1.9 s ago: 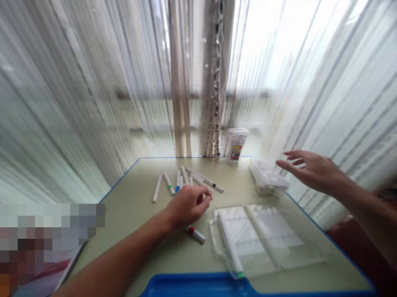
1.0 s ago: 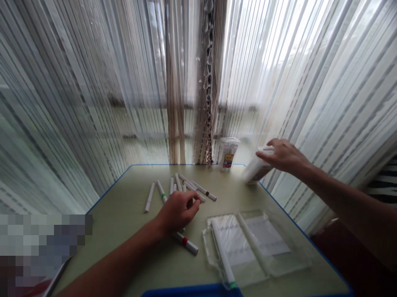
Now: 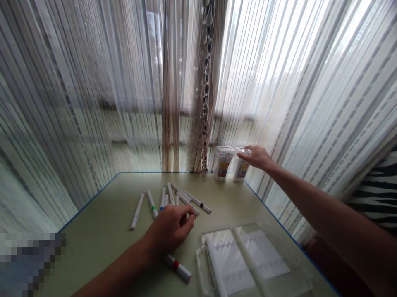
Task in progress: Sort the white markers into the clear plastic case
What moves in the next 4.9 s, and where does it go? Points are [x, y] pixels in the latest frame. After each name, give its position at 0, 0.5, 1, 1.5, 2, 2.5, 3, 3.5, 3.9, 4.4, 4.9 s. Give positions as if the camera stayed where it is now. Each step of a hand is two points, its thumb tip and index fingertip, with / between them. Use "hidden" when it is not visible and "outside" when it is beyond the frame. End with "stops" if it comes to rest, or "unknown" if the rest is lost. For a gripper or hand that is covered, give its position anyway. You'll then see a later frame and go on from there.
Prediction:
white marker with green end: [216, 267] [216, 267] [216, 267] [216, 267] [216, 267] [211, 264] [213, 239] [215, 241] [210, 241] [203, 220] [205, 212]
left hand: [194, 217]/[195, 223] [194, 217]/[195, 222] [193, 217]/[195, 221] [195, 217]/[195, 221] [195, 218]/[196, 222] [197, 221]/[197, 226] [196, 209]/[201, 207] [203, 213]/[202, 215] [201, 210]/[199, 216] [188, 198]/[187, 203] [205, 220]/[205, 211]
right hand: [238, 154]/[244, 149] [237, 153]/[243, 148] [248, 158]/[254, 148] [241, 291]/[228, 266] [210, 265]/[205, 246] [215, 276]/[194, 241] [209, 241]/[202, 206] [210, 240]/[200, 213] [206, 236]/[201, 230] [208, 235]/[200, 223] [210, 222]/[204, 222]

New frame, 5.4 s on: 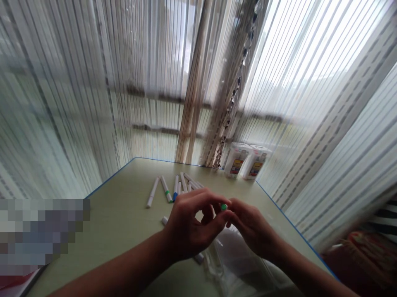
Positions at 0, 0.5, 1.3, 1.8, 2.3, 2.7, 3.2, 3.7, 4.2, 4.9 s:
white marker with green end: [224, 207] [219, 196] [220, 196] [224, 188] [228, 194] [226, 193] [221, 194] [220, 197] [218, 201] [217, 207]
left hand: [229, 216]/[231, 207] [208, 182]/[216, 186] [204, 183]/[207, 184] [211, 182]/[216, 180] [217, 195]/[226, 188] [213, 190]/[223, 186] [205, 187]/[209, 186] [203, 188]/[208, 188] [204, 190]/[209, 191] [212, 198]/[215, 202]
right hand: [225, 216]/[222, 217] [230, 206]/[229, 214] [239, 214]/[234, 201] [243, 193]/[237, 191] [236, 198]/[229, 194] [239, 197]/[234, 194] [238, 208]/[233, 196] [242, 209]/[237, 199] [243, 215]/[236, 204] [245, 232]/[235, 210]

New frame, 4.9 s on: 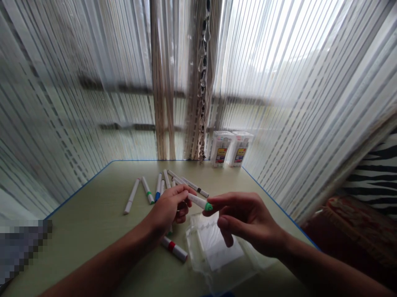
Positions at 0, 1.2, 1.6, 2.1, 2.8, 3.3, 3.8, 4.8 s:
white marker with green end: [198, 201] [197, 202] [213, 228] [212, 234] [211, 250] [209, 251] [211, 254] [208, 252]
left hand: [192, 193]/[195, 196] [187, 181]/[188, 183] [202, 197]/[206, 202] [196, 199]/[201, 198] [193, 213]/[200, 215] [197, 211]/[203, 209] [199, 217]/[203, 217] [191, 213]/[201, 210]
right hand: [220, 224]/[209, 202] [206, 223]/[200, 203] [207, 223]/[198, 206] [204, 226]/[198, 196] [203, 235]/[199, 212] [201, 238]/[197, 215] [214, 267]/[200, 219] [212, 267]/[197, 223]

